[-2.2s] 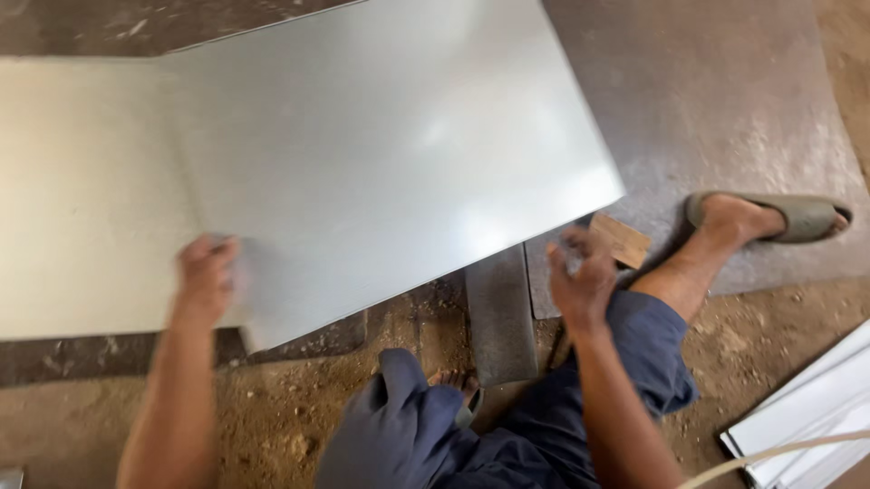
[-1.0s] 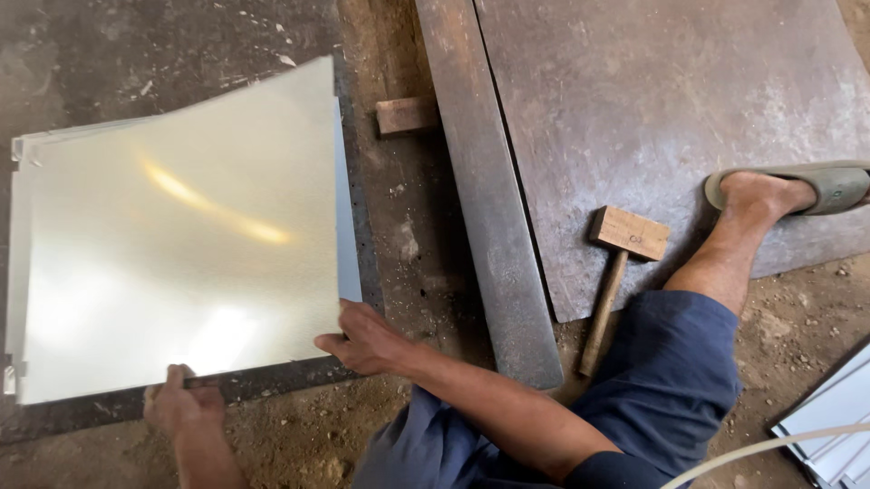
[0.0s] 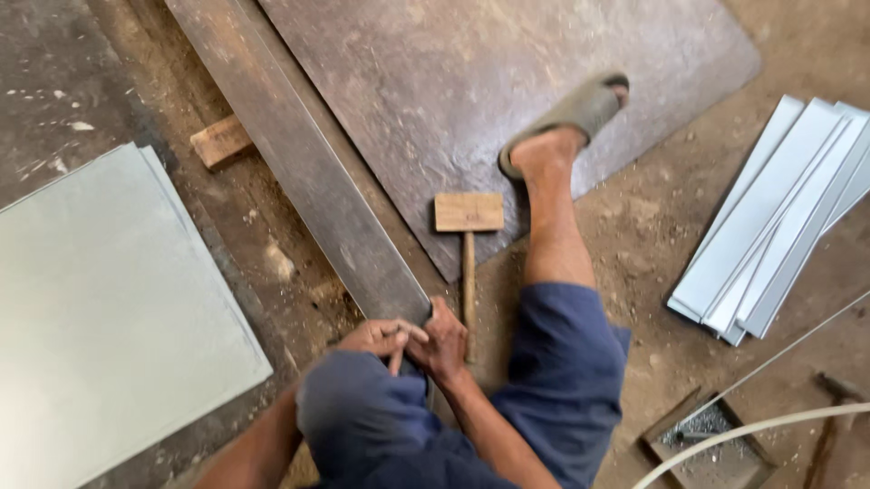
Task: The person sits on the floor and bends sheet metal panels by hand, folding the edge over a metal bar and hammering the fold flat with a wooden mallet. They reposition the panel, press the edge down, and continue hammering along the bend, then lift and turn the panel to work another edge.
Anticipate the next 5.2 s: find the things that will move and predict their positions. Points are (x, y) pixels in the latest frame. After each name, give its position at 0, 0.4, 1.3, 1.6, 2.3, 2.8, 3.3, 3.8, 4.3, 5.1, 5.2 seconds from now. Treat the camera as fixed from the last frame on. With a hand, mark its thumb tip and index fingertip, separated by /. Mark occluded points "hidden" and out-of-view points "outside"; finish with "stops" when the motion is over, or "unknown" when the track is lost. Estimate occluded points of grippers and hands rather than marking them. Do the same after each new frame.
galvanized sheet metal panel: (95, 326) (95, 326) (95, 326) (95, 326) (16, 330) (124, 304) (145, 292) (102, 295) (109, 280) (131, 289) (131, 297)
long steel rail: (306, 163) (310, 244) (252, 269) (120, 128) stops
wooden mallet: (469, 228) (469, 228) (469, 228) (469, 228) (469, 228) (469, 228) (469, 228) (469, 228) (425, 217) (343, 286) (423, 268)
left hand: (406, 340)/(422, 343) outside (226, 387)/(239, 380) (169, 404)/(186, 399) (144, 391)/(162, 373) (136, 432)/(146, 441) (184, 405)/(206, 403) (192, 336)/(199, 331) (273, 244)/(274, 208) (288, 248)/(280, 201) (287, 248)/(280, 198)
right hand: (395, 330)/(421, 311) (365, 348)/(395, 327) (328, 358)/(347, 353) (342, 342)/(347, 343) (268, 324)/(268, 345) (268, 264)/(292, 286) (343, 282)/(350, 285) (295, 281)/(312, 300) (418, 279)/(437, 274) (386, 379)/(392, 390) (393, 371)/(389, 378)

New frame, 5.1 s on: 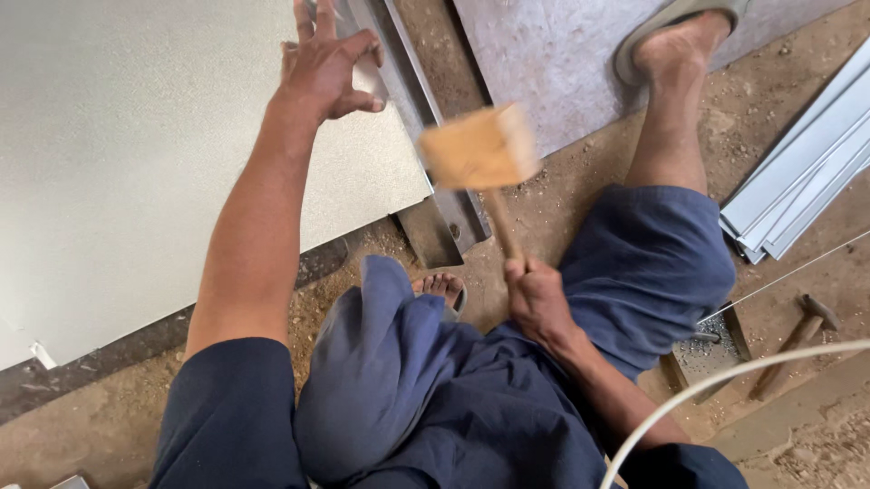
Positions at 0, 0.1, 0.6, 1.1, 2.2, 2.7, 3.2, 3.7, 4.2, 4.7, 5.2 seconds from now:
galvanized sheet metal panel: (156, 136) (159, 147) (144, 127) (143, 140) (79, 123) (77, 113) (67, 108) (61, 102) (67, 106) (116, 127) (108, 107)
wooden mallet: (483, 163) (615, 151) (485, 154) (481, 164) outside outside outside outside outside outside outside
left hand: (375, 112)/(374, 47) (378, 112)/(376, 44) (373, 110)/(374, 44) (377, 108)/(376, 39) (371, 78)/(361, 4) (370, 80)/(365, 11) (369, 79)/(366, 12) (371, 83)/(367, 6) (367, 84)/(365, 7) (370, 71)/outside (376, 91)/outside
right hand: (512, 268)/(511, 279) (535, 259)/(524, 267) (520, 251)/(514, 273) (524, 246)/(519, 269) (431, 62)/(431, 97) outside outside outside outside outside (437, 45)/(440, 94)

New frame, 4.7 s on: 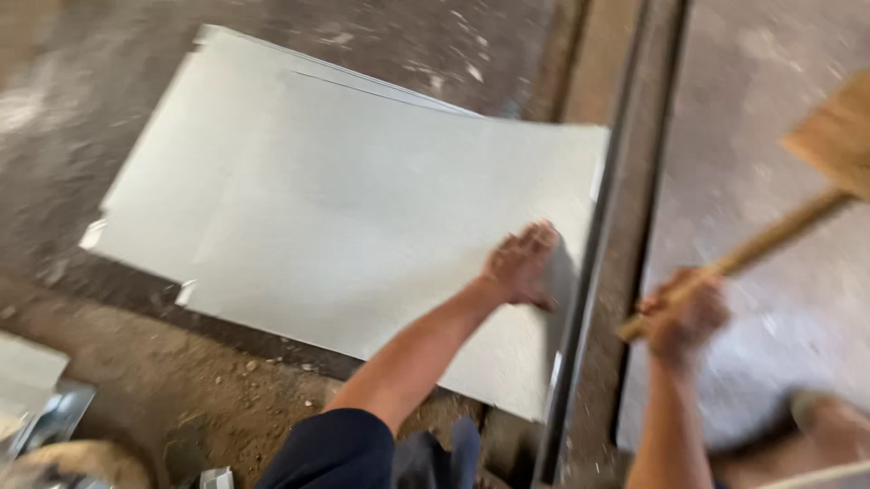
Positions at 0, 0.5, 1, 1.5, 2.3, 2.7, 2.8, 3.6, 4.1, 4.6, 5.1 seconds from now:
galvanized sheet metal panel: (394, 238) (395, 229) (401, 222) (409, 221) (392, 223) (380, 224) (380, 227) (379, 228) stops
wooden mallet: (836, 163) (669, 228) (629, 293) (612, 378) (628, 357) (674, 273) (766, 281) (761, 211) (709, 210) (738, 269) (684, 292)
left hand: (557, 310)/(554, 225) (549, 322)/(560, 237) (542, 321)/(554, 238) (539, 323)/(553, 239) (538, 322)/(561, 238) (541, 319)/(561, 236) (547, 317)/(565, 232) (557, 317)/(572, 232) stops
right hand: (703, 269)/(664, 288) (622, 336)/(600, 366) (605, 398)/(596, 431) (593, 486)/outside (600, 468)/(578, 488) (623, 374)/(595, 391) (637, 345)/(609, 366) (662, 272)/(645, 283) (646, 268)/(628, 283) (642, 328)/(627, 345) (641, 373)/(613, 389)

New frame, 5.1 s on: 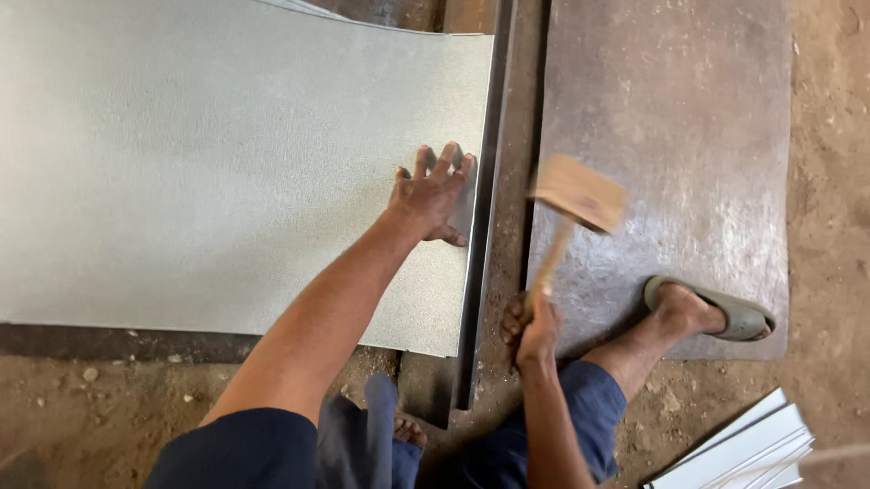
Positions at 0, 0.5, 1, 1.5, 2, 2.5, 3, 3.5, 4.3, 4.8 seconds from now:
galvanized sheet metal panel: (231, 170) (242, 170) (256, 188) (266, 194) (267, 196) (269, 199) (285, 219) (280, 226) (263, 205) (260, 203)
wooden mallet: (575, 205) (542, 246) (517, 279) (512, 314) (580, 360) (499, 357) (493, 349) (543, 418) (643, 342) (577, 355)
right hand: (541, 286)/(518, 305) (517, 335)/(501, 353) (515, 374)/(498, 391) (518, 419)/(502, 430) (521, 448)/(496, 463) (486, 450)/(473, 480) (484, 439)/(470, 475) (501, 485)/outside (546, 447)/(522, 446) (521, 464)/(502, 470)

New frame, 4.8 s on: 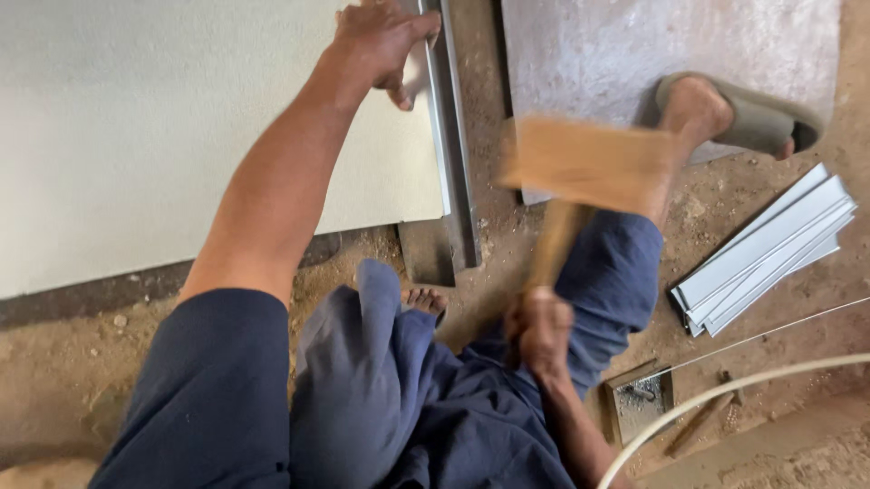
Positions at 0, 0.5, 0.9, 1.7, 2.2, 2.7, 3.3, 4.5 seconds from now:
galvanized sheet metal panel: (183, 95) (177, 105) (180, 78) (104, 55) (111, 53) (100, 52) (112, 53) (101, 47)
wooden mallet: (585, 177) (671, 221) (506, 201) (476, 107) outside outside outside outside
left hand: (399, 115)/(421, 42) (402, 105)/(420, 39) (398, 112)/(418, 35) (392, 96)/(428, 5) (396, 107)/(435, 7) (384, 98)/(434, 12) (387, 100)/(430, 8) (389, 101)/(429, 15)
right hand: (541, 295)/(524, 305) (539, 295)/(518, 308) (520, 299)/(508, 319) (484, 194)/(482, 231) (473, 59)/(468, 105) outside (504, 39)/(491, 77) outside

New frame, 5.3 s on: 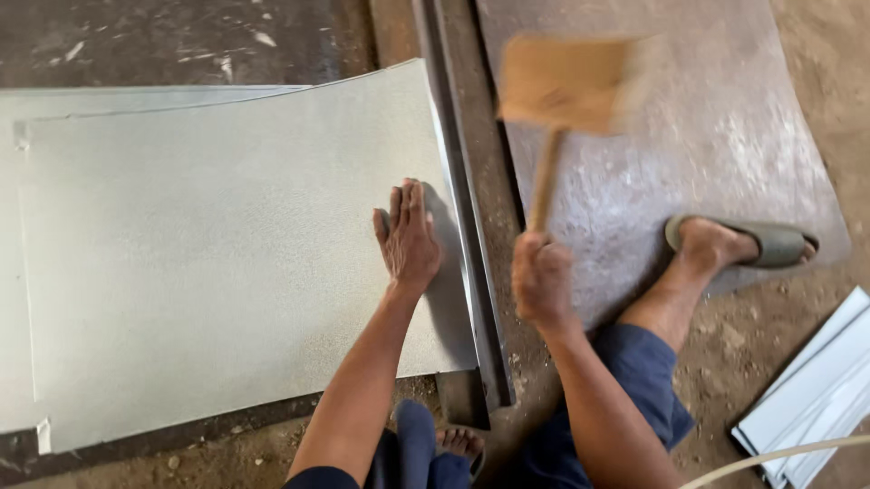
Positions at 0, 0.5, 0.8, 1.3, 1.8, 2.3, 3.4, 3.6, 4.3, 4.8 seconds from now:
galvanized sheet metal panel: (245, 251) (262, 248) (260, 248) (272, 242) (260, 237) (260, 241) (241, 246) stops
wooden mallet: (565, 101) (585, 196) (624, 255) (554, 292) (534, 201) (629, 129) (522, 66) (467, 71) (508, 162) (618, 209)
left hand: (430, 209)/(416, 178) (422, 217)/(416, 185) stops
right hand: (524, 233)/(514, 259) (549, 322)/(533, 344) (548, 362)/(533, 383) (553, 393)/(536, 404) (530, 296)/(518, 320) (531, 229)/(512, 253) (501, 149)/(493, 171) (491, 145)/(485, 169) (527, 246)/(518, 269) (554, 295)/(532, 313)

